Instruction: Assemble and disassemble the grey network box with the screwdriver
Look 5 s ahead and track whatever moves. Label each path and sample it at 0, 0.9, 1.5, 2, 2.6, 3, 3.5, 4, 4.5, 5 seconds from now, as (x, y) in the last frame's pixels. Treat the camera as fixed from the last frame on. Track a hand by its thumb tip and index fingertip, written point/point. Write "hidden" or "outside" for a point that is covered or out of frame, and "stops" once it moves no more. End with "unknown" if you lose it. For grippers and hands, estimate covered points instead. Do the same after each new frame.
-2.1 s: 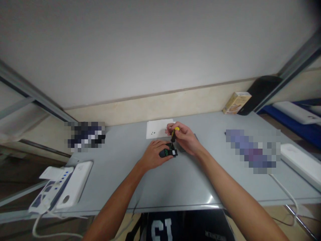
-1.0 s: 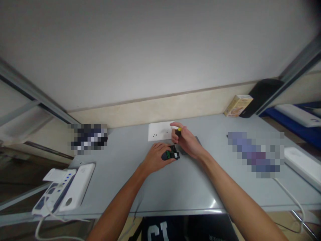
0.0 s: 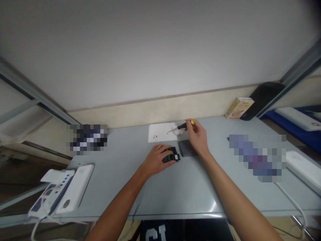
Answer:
black and yellow screwdriver: (182, 127) (177, 132) (177, 132) (177, 132) (175, 136) (173, 138) (167, 141) (163, 140) (169, 137) (171, 136)
left hand: (175, 162)/(175, 154) (161, 143)/(162, 144) (161, 143)/(163, 144) (162, 144)/(163, 145) (154, 141)/(158, 143) (156, 145)/(160, 146) (158, 146)/(162, 147) (158, 149)/(162, 151) (158, 149)/(162, 151) (160, 152)/(163, 150)
right hand: (188, 122)/(186, 121) (185, 125)/(180, 125) (185, 125)/(180, 126) (185, 125)/(181, 126) (180, 129)/(177, 130) (178, 131)/(175, 131) (169, 137)/(163, 133) (164, 137)/(159, 136) (173, 128)/(171, 128) (175, 127)/(174, 127)

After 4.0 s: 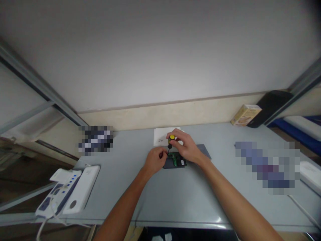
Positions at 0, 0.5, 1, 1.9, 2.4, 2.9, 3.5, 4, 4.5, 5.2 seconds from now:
black and yellow screwdriver: (171, 144) (176, 141) (178, 140) (178, 140) (177, 141) (171, 145) (166, 146) (169, 143) stops
right hand: (171, 141)/(167, 140) (180, 132)/(178, 132) (182, 131)/(180, 131) (182, 131)/(181, 132) (182, 132)/(181, 132) (173, 142)/(170, 142) (164, 143)/(164, 142) (171, 135)/(168, 139) (169, 140)/(167, 140) (171, 134)/(169, 138)

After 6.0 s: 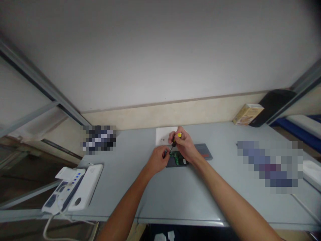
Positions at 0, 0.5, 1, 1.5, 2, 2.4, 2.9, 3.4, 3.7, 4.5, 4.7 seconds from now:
right hand: (175, 136)/(177, 135) (174, 135)/(177, 135) (172, 137)/(174, 137) (177, 134)/(178, 133) (176, 132)/(175, 135) (177, 134)/(179, 136) (176, 133)/(178, 136) (175, 134)/(177, 136) (176, 134)/(174, 135) (179, 131)/(173, 134) (174, 136)/(178, 136)

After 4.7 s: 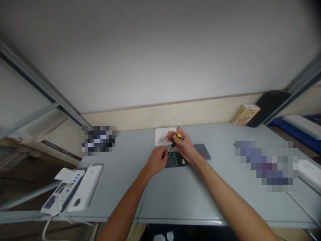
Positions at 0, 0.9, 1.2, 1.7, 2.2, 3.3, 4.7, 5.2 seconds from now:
black and yellow screwdriver: (174, 143) (172, 144) (173, 141) (173, 141) (173, 141) (174, 144) (196, 164) (189, 150)
network box base with green circuit board: (175, 159) (175, 159) (175, 159) (175, 159) (175, 159) (175, 159) (175, 157) (181, 160)
grey network box cover: (199, 152) (199, 152) (199, 152) (199, 152) (199, 152) (199, 152) (188, 159) (183, 159)
left hand: (167, 152)/(168, 154) (167, 152)/(169, 154) (167, 152)/(169, 154) (167, 152)/(169, 155) (167, 152)/(168, 155) (166, 152)/(169, 154) (173, 169)/(172, 147) (178, 170)/(177, 151)
right hand: (173, 136)/(176, 136) (172, 136)/(175, 135) (179, 129)/(172, 132) (179, 130)/(173, 134) (179, 129)/(172, 131) (172, 138)/(176, 135) (194, 167)/(186, 157) (188, 152)/(183, 149)

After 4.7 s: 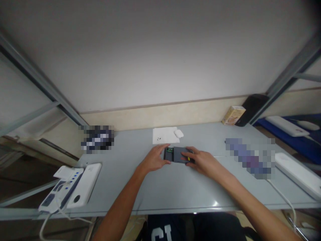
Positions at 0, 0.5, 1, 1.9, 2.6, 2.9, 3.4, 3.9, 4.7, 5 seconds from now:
black and yellow screwdriver: (191, 160) (185, 146) (179, 135) stops
grey network box cover: (184, 155) (179, 155) (176, 152) stops
left hand: (170, 165)/(169, 145) (175, 166)/(174, 148) (166, 149)/(169, 154) (161, 146)/(161, 140) (161, 140)/(161, 139) (161, 140)/(160, 137) (160, 140)/(160, 137) (160, 140)/(161, 138) stops
right hand: (189, 162)/(182, 154) (184, 148)/(179, 145) (184, 129)/(181, 134) (181, 134)/(177, 136) (184, 132)/(179, 135) stops

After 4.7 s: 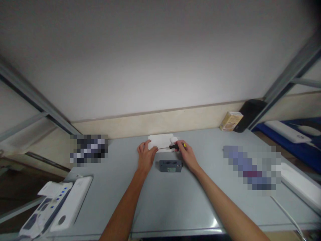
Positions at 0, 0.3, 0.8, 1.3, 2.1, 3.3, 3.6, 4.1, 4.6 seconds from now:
black and yellow screwdriver: (173, 147) (173, 146) (176, 143) (195, 148) (187, 153) (173, 145) (173, 146) (174, 146) (182, 149)
left hand: (156, 150)/(157, 149) (156, 150)/(157, 149) (155, 147)/(157, 144) (175, 168)/(177, 162) (176, 168)/(179, 165) (157, 149)/(156, 146) (157, 149)/(158, 148) (158, 150)/(160, 149) (159, 156)/(164, 149)
right hand: (178, 141)/(175, 144) (177, 142)/(175, 143) (183, 139)/(180, 139) (201, 135)/(195, 140) (190, 155)/(182, 148) (177, 141)/(175, 143) (177, 141)/(175, 143) (178, 141)/(176, 143) (187, 139)/(186, 142)

